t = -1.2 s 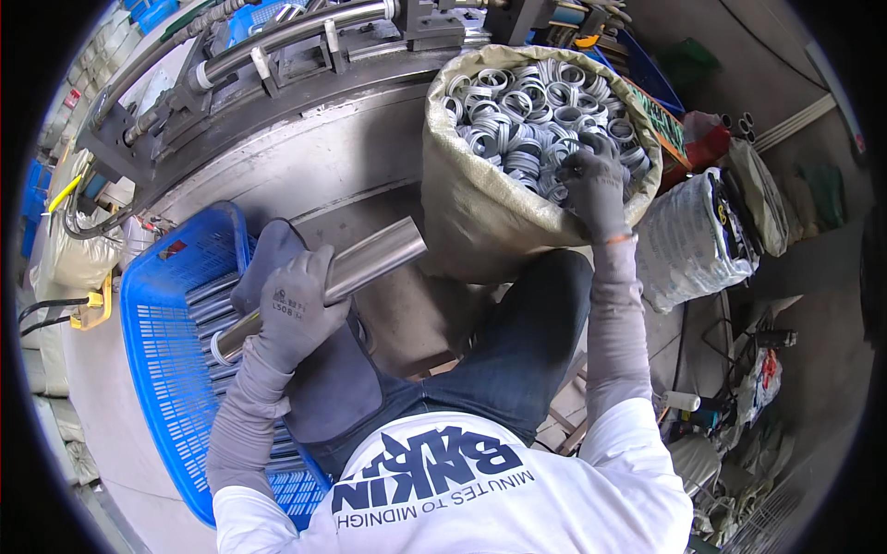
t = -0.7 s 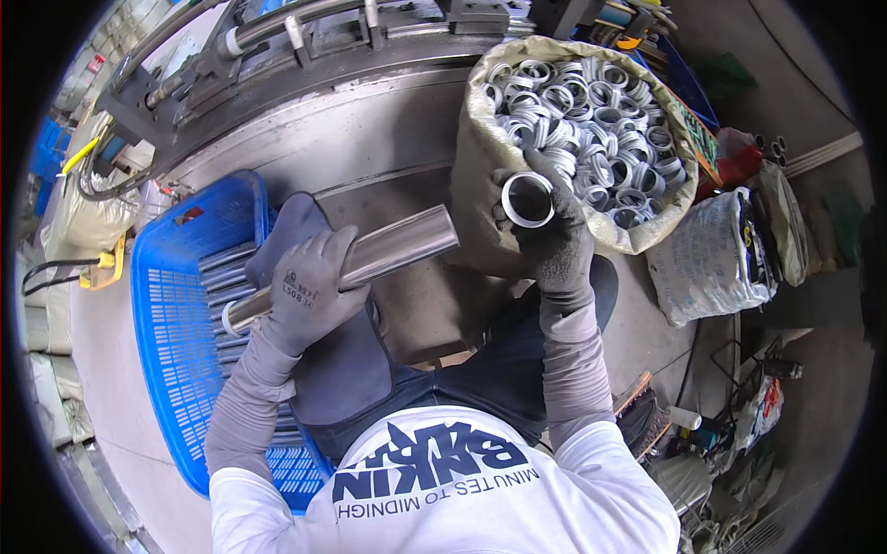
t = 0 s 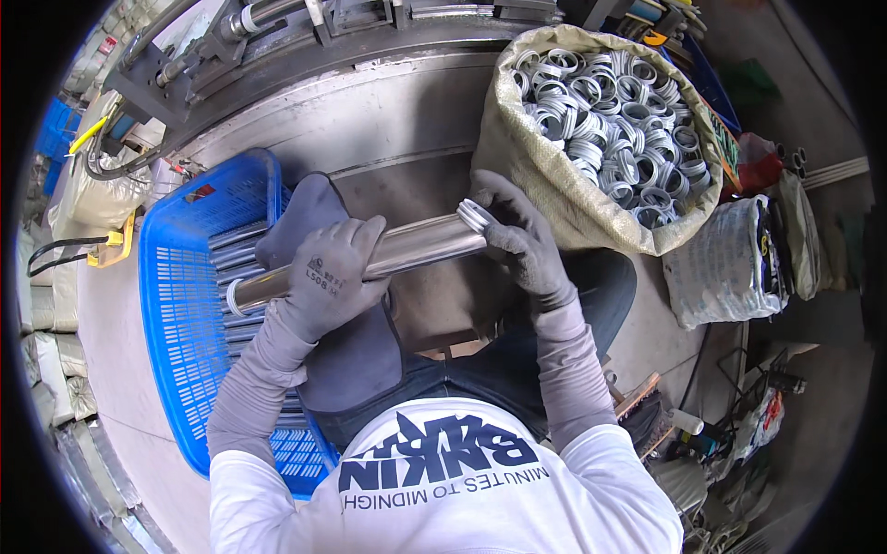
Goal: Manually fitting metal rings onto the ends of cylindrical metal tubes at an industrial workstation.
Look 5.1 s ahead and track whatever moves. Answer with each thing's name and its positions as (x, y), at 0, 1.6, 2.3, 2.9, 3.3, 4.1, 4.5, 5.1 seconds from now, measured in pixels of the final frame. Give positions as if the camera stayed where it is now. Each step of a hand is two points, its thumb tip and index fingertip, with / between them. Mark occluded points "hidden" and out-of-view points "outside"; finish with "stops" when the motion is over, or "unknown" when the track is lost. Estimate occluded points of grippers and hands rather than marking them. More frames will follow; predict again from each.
shiny metal tube: (358, 258) (350, 236) outside outside stops
shiny metal tube: hidden hidden hidden hidden (264, 314) (255, 280) (156, 238) (364, 265)
gray metal ring: (475, 217) (468, 197) outside hidden hidden hidden hidden hidden
gray metal ring: hidden hidden (514, 193) (497, 215) (505, 207) (437, 202) (460, 223) (500, 235)
left hand: (382, 273)/(380, 223) (343, 258)/(347, 203) outside (267, 190)/(261, 161) (266, 310)/(259, 299) (278, 274)/(277, 260) (203, 264)/(172, 228) (388, 279)/(376, 255)
right hand: (488, 226)/(479, 186) (622, 169)/(633, 161) (533, 210)/(522, 162) (514, 206)/(485, 182) (525, 196)/(505, 190) (452, 171)/(422, 184) (473, 192)/(431, 201) (515, 213)/(483, 207)

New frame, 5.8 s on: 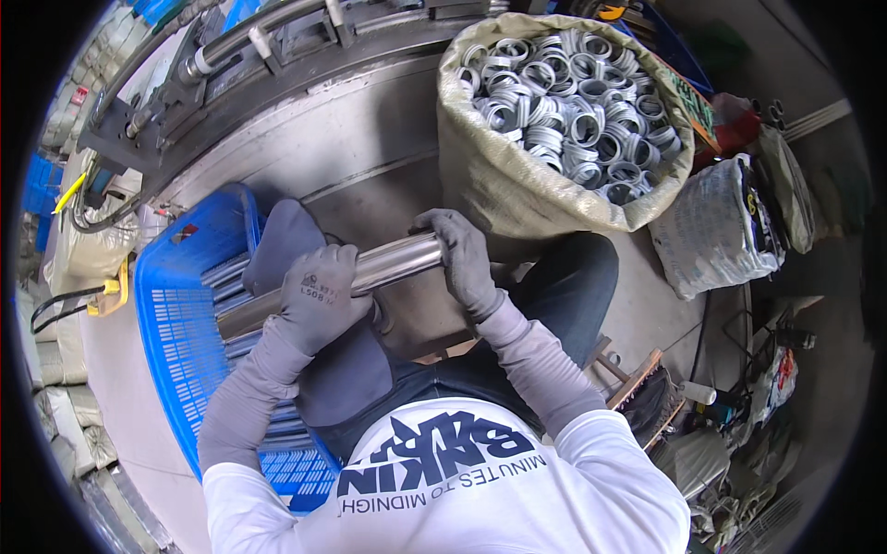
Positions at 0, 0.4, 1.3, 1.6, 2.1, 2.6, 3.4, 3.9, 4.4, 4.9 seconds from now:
shiny metal tube: (333, 280) (344, 226) (339, 276) (339, 273) (341, 279) (336, 282) (320, 281) (286, 81) outside (289, 8)
gray metal ring: (442, 248) (543, 221) (221, 337) (219, 337) (221, 335) (223, 329) (210, 340) (159, 156) (196, 57) (201, 60)
gray metal ring: hidden hidden (461, 179) (457, 223) (462, 229) (452, 232) (425, 239) (416, 16) outside hidden
gray metal ring: hidden hidden hidden hidden hidden hidden hidden (462, 208) (464, 227) (469, 204)
left hand: (362, 293)/(352, 264) (344, 300)/(337, 246) (361, 286)/(347, 256) (354, 286)/(343, 250) (364, 290)/(349, 263) (363, 291)/(352, 257) (326, 304)/(323, 253) (309, 92)/(308, 44) (319, 21)/outside (259, 198)/(246, 168)
right hand: (447, 219)/(420, 227) (505, 191)/(492, 178) (474, 181)/(473, 144) (471, 229)/(462, 199) (472, 211)/(446, 201) (465, 211)/(438, 211) (587, 162)/(590, 143) (461, 216)/(451, 181) (476, 218)/(454, 198) (494, 180)/(454, 193)

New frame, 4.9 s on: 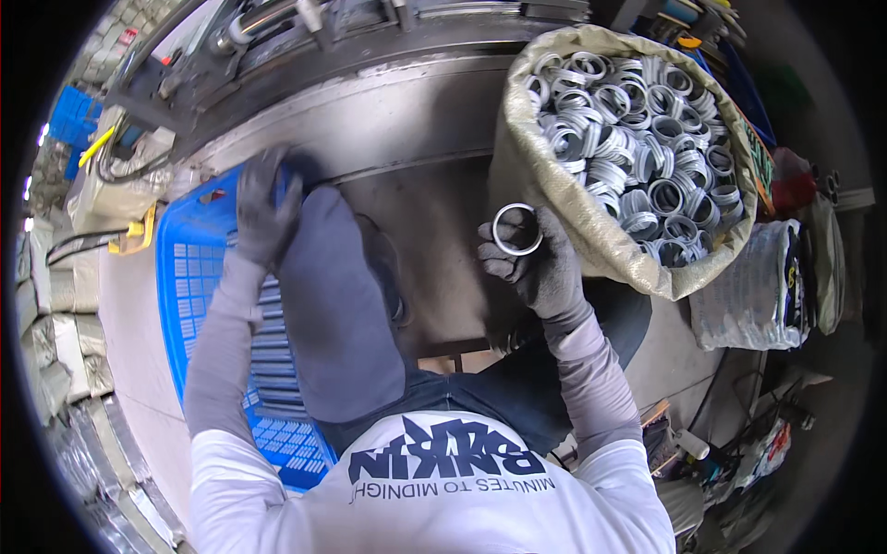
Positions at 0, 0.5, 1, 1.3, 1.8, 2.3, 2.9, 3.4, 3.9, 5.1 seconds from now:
shiny metal tube: hidden hidden (275, 334) (272, 312) (233, 244) (354, 305) (352, 300) (224, 212) (372, 287) (367, 290)
gray metal ring: (517, 230) (492, 242) (420, 251) (425, 259) (455, 276) (469, 287) (469, 283) (416, 261) (250, 341) (248, 326)
left hand: (295, 181)/(283, 147) (301, 339)/(297, 332) (324, 321)/(325, 315) (299, 304)/(283, 280) (250, 278)/(226, 250) (403, 318)/(402, 263) (412, 312)/(409, 257) (212, 227)/(202, 168) (387, 300)/(380, 250) (396, 304)/(395, 256)
right hand: (548, 210)/(503, 215) (552, 232)/(531, 211) (474, 259)/(477, 229) (493, 239)/(481, 226) (501, 236)/(469, 227) (479, 253)/(454, 250) (479, 251)/(458, 245) (614, 195)/(659, 162) (660, 213)/(675, 194) (502, 235)/(485, 230)

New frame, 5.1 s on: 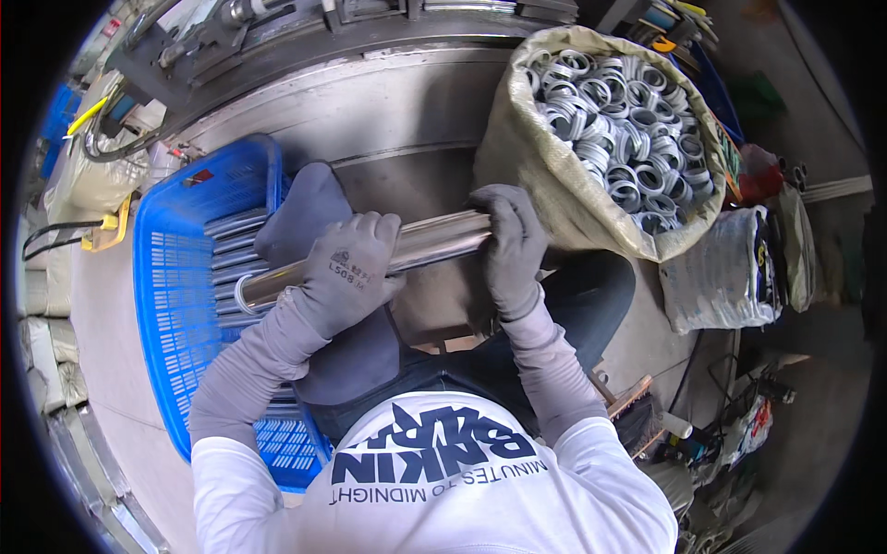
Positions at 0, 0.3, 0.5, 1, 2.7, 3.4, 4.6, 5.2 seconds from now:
shiny metal tube: (367, 259) (372, 257) (357, 259) (356, 256) outside stops
shiny metal tube: hidden hidden hidden hidden hidden (282, 349) (335, 268) (327, 269)
gray metal ring: (245, 294) (248, 297) (234, 314) (233, 311) (252, 5) stops
gray metal ring: (489, 227) (481, 223) (473, 218) (470, 214) outside stops
gray metal ring: hidden hidden hidden (640, 176) (486, 220) (508, 234) (457, 241) (429, 244)
left hand: (393, 277)/(393, 228) (391, 276)/(392, 226) (353, 285)/(350, 233) (354, 285)/(349, 231) (307, 80)/(306, 44) (316, 345)/(314, 338) (394, 272)/(387, 240) (396, 272)/(392, 238)
right hand: (499, 202)/(482, 199) (490, 201)/(486, 187) (611, 179)/(621, 146) (627, 201)/(630, 178) (506, 194)/(480, 209) (498, 225)/(489, 213) (455, 225)/(436, 209) (440, 217)/(427, 219)

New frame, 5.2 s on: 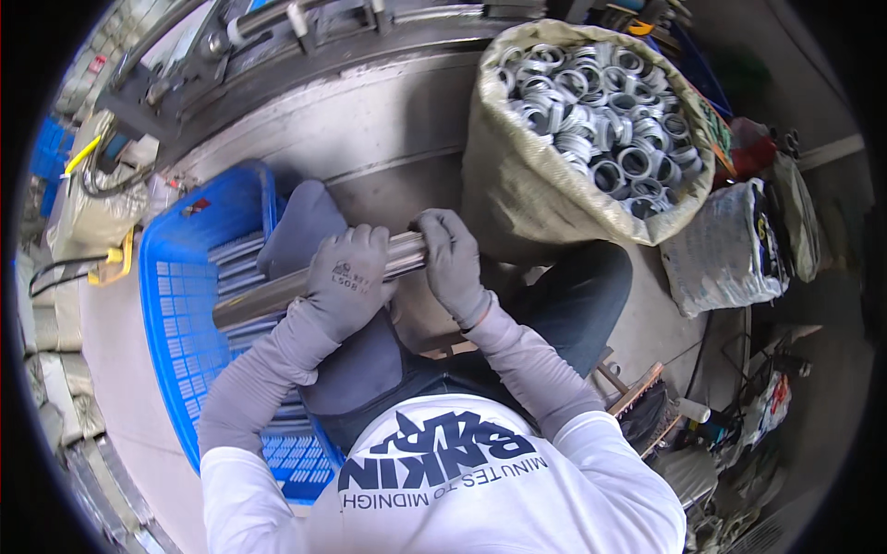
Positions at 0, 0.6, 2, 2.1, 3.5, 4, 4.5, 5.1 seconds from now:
shiny metal tube: (326, 280) (274, 197) (353, 272) (351, 273) (345, 274) (318, 1) outside outside
gray metal ring: (423, 248) (446, 218) (242, 323) (242, 324) (232, 330) (187, 74) (229, 40) hidden
gray metal ring: hidden hidden (478, 223) (477, 223) (457, 224) outside outside hidden
gray metal ring: hidden hidden hidden hidden hidden (569, 160) (469, 224) (514, 202)
left hand: (392, 279)/(385, 245) (197, 191)/(226, 147) (384, 277)/(376, 234) (385, 277)/(377, 234) (357, 292)/(349, 241) (339, 21)/outside (347, 5)/outside (260, 346)/(251, 331)
right hand: (431, 221)/(419, 224) (492, 191)/(505, 147) (482, 204)/(457, 187) (480, 203)/(453, 186) (609, 175)/(597, 161) (548, 175)/(569, 139) (463, 244)/(459, 207) (509, 194)/(505, 193)

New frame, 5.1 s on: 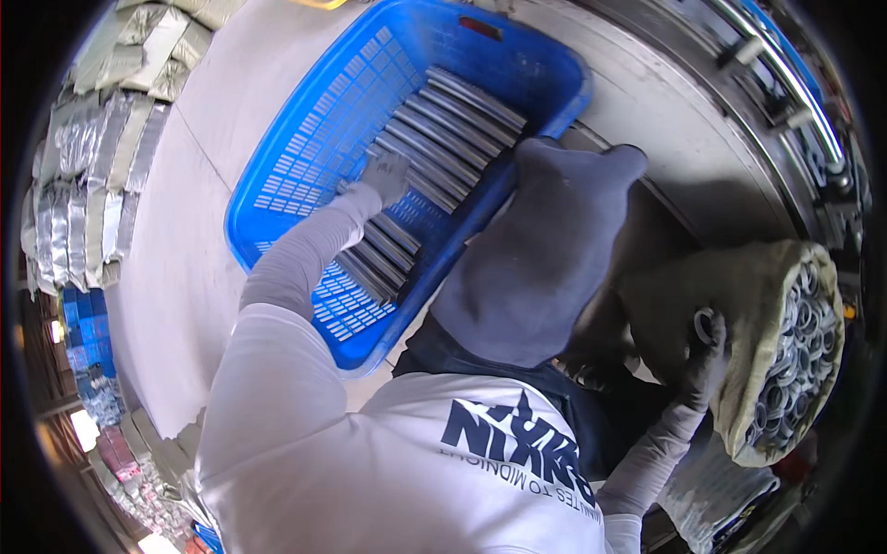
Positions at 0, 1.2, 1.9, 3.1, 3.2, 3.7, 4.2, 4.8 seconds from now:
shiny metal tube: (381, 215) (522, 177) (671, 301) (799, 193) (785, 200) (675, 302) stops
gray metal ring: (707, 327) (692, 331) (693, 335) (699, 308) (614, 247) (519, 194) stops
gray metal ring: hidden hidden hidden hidden hidden (786, 398) (715, 350) (703, 342)
left hand: (402, 181)/(405, 161) (551, 201)/(570, 156) (626, 295)/(652, 271) (738, 140)/(746, 91) (686, 212)/(701, 161) (620, 283)/(644, 256) (615, 285)/(645, 259) (608, 283)/(642, 259)
right hand: (713, 322)/(706, 312) (705, 321)/(708, 293) (712, 320)/(705, 301) (782, 366)/(802, 362) (768, 376)/(783, 368) (774, 400)/(800, 391) (733, 340)/(726, 316) (727, 337)/(707, 313)

